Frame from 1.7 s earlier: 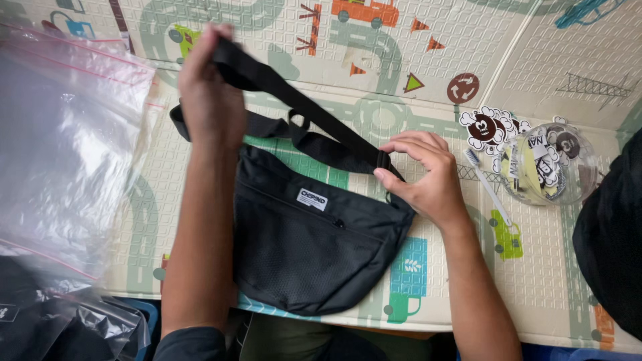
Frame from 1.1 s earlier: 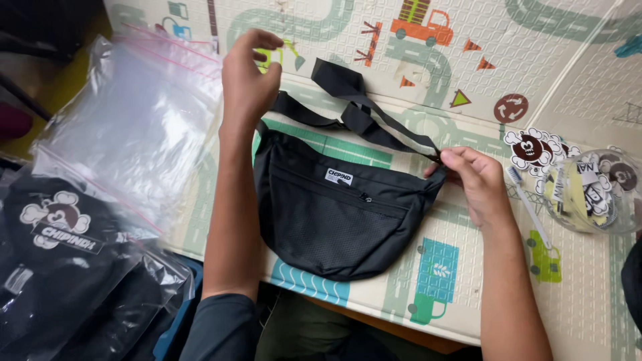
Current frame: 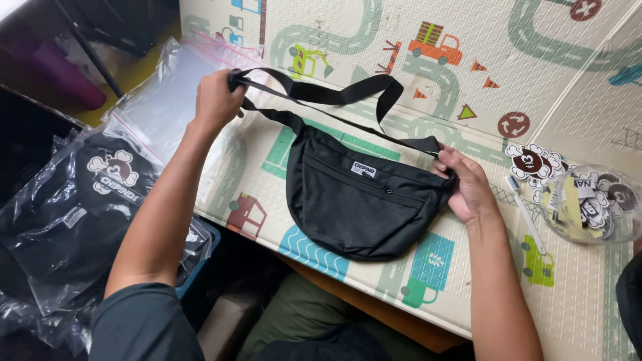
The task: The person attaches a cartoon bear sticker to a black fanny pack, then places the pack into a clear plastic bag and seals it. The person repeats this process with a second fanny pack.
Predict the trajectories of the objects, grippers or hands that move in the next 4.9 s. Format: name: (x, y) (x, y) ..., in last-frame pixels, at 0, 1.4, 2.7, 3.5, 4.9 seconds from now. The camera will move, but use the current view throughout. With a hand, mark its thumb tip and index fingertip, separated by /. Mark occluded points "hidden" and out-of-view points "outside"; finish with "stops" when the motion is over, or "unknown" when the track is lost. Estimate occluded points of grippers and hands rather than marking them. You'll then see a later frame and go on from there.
left hand: (241, 85)/(238, 91) (196, 94)/(209, 76) (230, 127)/(233, 112) (217, 77)/(216, 87) (221, 94)/(223, 87)
right hand: (439, 155)/(434, 145) (485, 153)/(468, 137) (484, 158)/(476, 137) (488, 144)/(489, 138) (486, 150)/(489, 144)

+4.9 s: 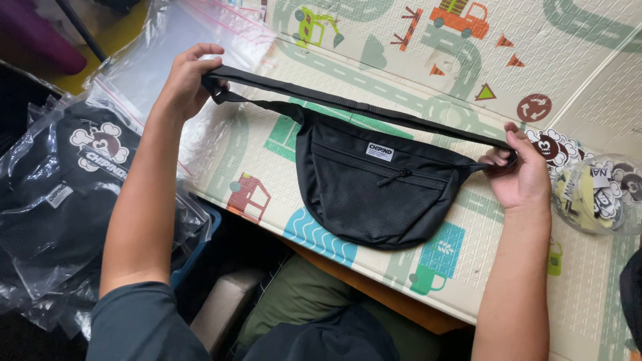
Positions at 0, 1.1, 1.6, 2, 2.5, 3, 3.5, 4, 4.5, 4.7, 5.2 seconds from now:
black fanny pack: (376, 183) (392, 192) (390, 198) (393, 197) (390, 196) (392, 188) (396, 186) (396, 185) (408, 190) (406, 194) (394, 198)
left hand: (220, 61)/(222, 53) (276, 51)/(301, 29) (375, 106)/(394, 101) (400, 127)/(407, 131) (381, 119)/(380, 118) (384, 97)/(377, 91) (395, 95)/(391, 92) (415, 151)/(413, 142) (432, 147)/(424, 144) (432, 149)/(430, 146) (430, 143)/(425, 139)
right hand: (506, 135)/(511, 128) (481, 180)/(472, 171) (444, 158)/(437, 149) (447, 134)/(437, 123) (434, 114)/(417, 107) (449, 158)/(466, 143) (467, 159)/(472, 130) (439, 146)/(453, 134) (441, 163)/(451, 156) (424, 180)/(426, 170) (417, 190)/(405, 188)

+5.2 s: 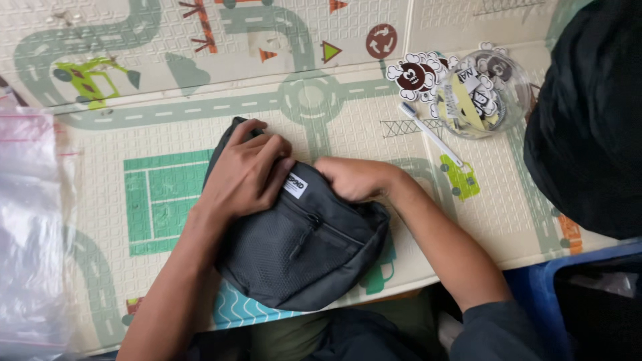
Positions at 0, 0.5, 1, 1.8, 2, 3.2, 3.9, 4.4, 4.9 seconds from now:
black fanny pack: (296, 229) (278, 208) (273, 215) (271, 215) (272, 215) (273, 214) (273, 213) (277, 211) (288, 208)
left hand: (292, 161)/(285, 158) (285, 150)/(268, 140) (294, 175)/(279, 177) (297, 174)/(278, 171) (297, 175)/(278, 173) (297, 173)/(276, 171) (298, 172)/(279, 171) (301, 161)/(281, 156) (317, 152)/(306, 148)
right hand: (317, 197)/(306, 201) (367, 101)/(362, 101) (478, 104)/(471, 93) (447, 127)/(451, 121) (447, 126)/(446, 118) (432, 102)/(437, 86) (424, 101)/(433, 90) (431, 94)/(451, 56) (432, 90)/(463, 30)

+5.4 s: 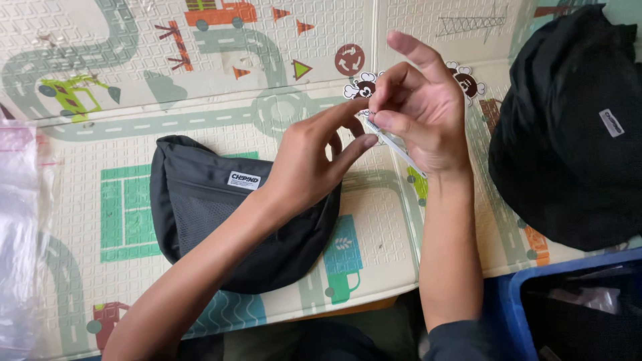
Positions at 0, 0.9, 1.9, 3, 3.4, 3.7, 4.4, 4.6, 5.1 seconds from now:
black fanny pack: (241, 216) (241, 216) (241, 215) (206, 211) (209, 210) (210, 208) (199, 209) (198, 208) (184, 207)
thin black tag string: (367, 114) (316, 123) (351, 103) (299, 135) (303, 137) (303, 136) (298, 130) (296, 129) (292, 124)
left hand: (374, 139)/(374, 105) (313, 116)/(318, 105) (302, 180)/(302, 191) (284, 137)/(286, 140) (287, 128)/(285, 131) (287, 127)/(288, 128) (294, 129)/(292, 122) (288, 125)/(286, 115) (277, 128)/(276, 114)
right hand: (375, 115)/(390, 37) (315, 126)/(306, 115) (354, 101)/(347, 104) (311, 138)/(304, 135) (316, 136)/(310, 137) (318, 131)/(315, 139) (301, 129)/(303, 127) (303, 130)/(304, 135) (310, 144)/(307, 146)

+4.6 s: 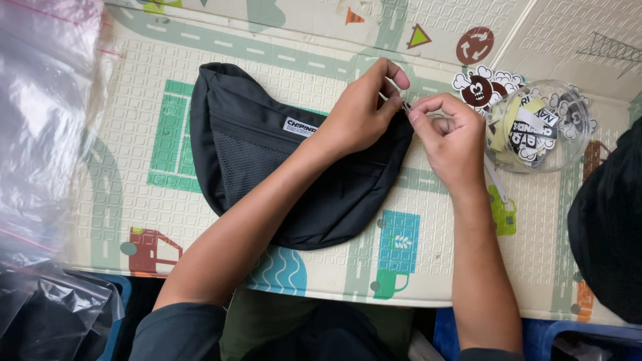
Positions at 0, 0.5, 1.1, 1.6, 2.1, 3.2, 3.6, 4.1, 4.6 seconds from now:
black fanny pack: (297, 166) (294, 165) (297, 165) (298, 166) (304, 162) (313, 161) (307, 165) stops
cartoon bear-and-bones sticker tag: (476, 91) (476, 91) (476, 91) (476, 91) (476, 91) (476, 91) (476, 91) (443, 95) (428, 112)
thin black tag string: (406, 106) (408, 100) (412, 103) (414, 106) (400, 110) (430, 106) (430, 108) (425, 100) (429, 86)
left hand: (399, 99)/(402, 87) (390, 99)/(403, 84) (398, 103)/(407, 87) (403, 103)/(402, 88) (389, 119)/(388, 113) (435, 102)/(425, 105) (421, 120)/(428, 83) (418, 104)/(417, 110) (422, 102)/(422, 104)
right hand: (414, 111)/(413, 117) (413, 128)/(413, 130) (410, 122)/(406, 121) (395, 118)/(397, 130) (399, 115)/(397, 120) (421, 114)/(426, 98) (438, 95)/(439, 90) (435, 105)/(446, 91) (434, 107)/(467, 78)

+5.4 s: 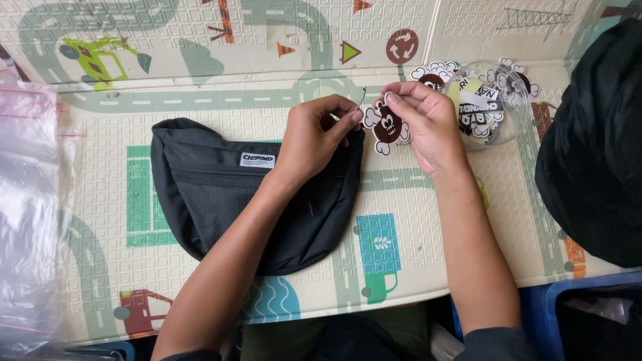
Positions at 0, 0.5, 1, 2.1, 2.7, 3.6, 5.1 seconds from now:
cartoon bear-and-bones sticker tag: (386, 125) (382, 131) (382, 134) (373, 143) (376, 135) (377, 135) (364, 159)
thin black tag string: (361, 101) (364, 103) (372, 113) (363, 111) (366, 111) (360, 107) (361, 115)
left hand: (359, 115)/(361, 116) (361, 118)/(362, 118) (369, 128)/(371, 118) (357, 113)/(358, 113) (360, 119)/(363, 117) (359, 117)/(363, 117) (354, 139)/(364, 108)
right hand: (388, 98)/(387, 89) (381, 102)/(380, 94) (381, 106)/(380, 96) (370, 116)/(366, 110) (377, 106)/(375, 97) (364, 115)/(369, 109) (367, 101)/(368, 108)

